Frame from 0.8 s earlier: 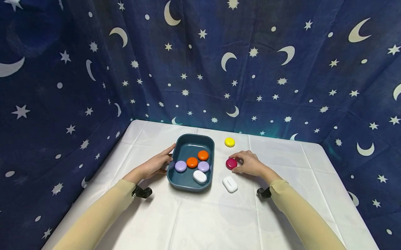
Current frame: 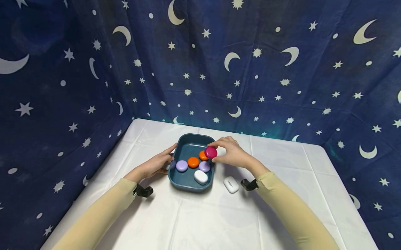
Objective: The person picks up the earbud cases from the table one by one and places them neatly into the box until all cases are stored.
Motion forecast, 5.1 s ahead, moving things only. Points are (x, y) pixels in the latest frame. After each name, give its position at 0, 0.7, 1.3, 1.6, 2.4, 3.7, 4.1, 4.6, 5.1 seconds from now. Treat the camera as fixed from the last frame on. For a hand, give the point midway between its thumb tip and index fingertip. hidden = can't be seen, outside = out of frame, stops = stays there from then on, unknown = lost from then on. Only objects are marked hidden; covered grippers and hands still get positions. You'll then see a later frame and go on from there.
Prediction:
round magenta earbud case: (211, 152) (191, 168) (187, 177) stops
round yellow earbud case: (232, 142) (232, 142) (232, 142) (232, 142) (232, 142) (231, 142) (231, 143) (231, 142) (227, 135)
right hand: (212, 154) (192, 165) (210, 151) (222, 144) (231, 138) (233, 143) (233, 143) (233, 143) (228, 136)

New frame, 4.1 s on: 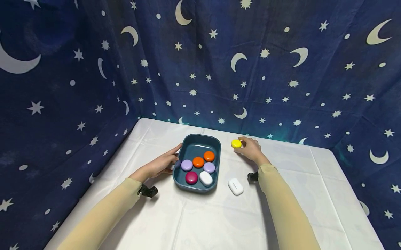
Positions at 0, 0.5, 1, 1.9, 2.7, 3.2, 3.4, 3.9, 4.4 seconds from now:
round yellow earbud case: (236, 144) (236, 144) (232, 136) (196, 149) stops
right hand: (238, 144) (239, 145) (234, 137) (197, 150) (215, 141) (228, 147) (231, 152) (237, 167) (237, 182)

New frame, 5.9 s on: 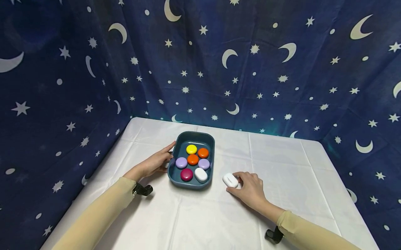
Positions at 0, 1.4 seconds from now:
white oblong earbud case: (230, 181) (214, 151)
right hand: (232, 183) (216, 152)

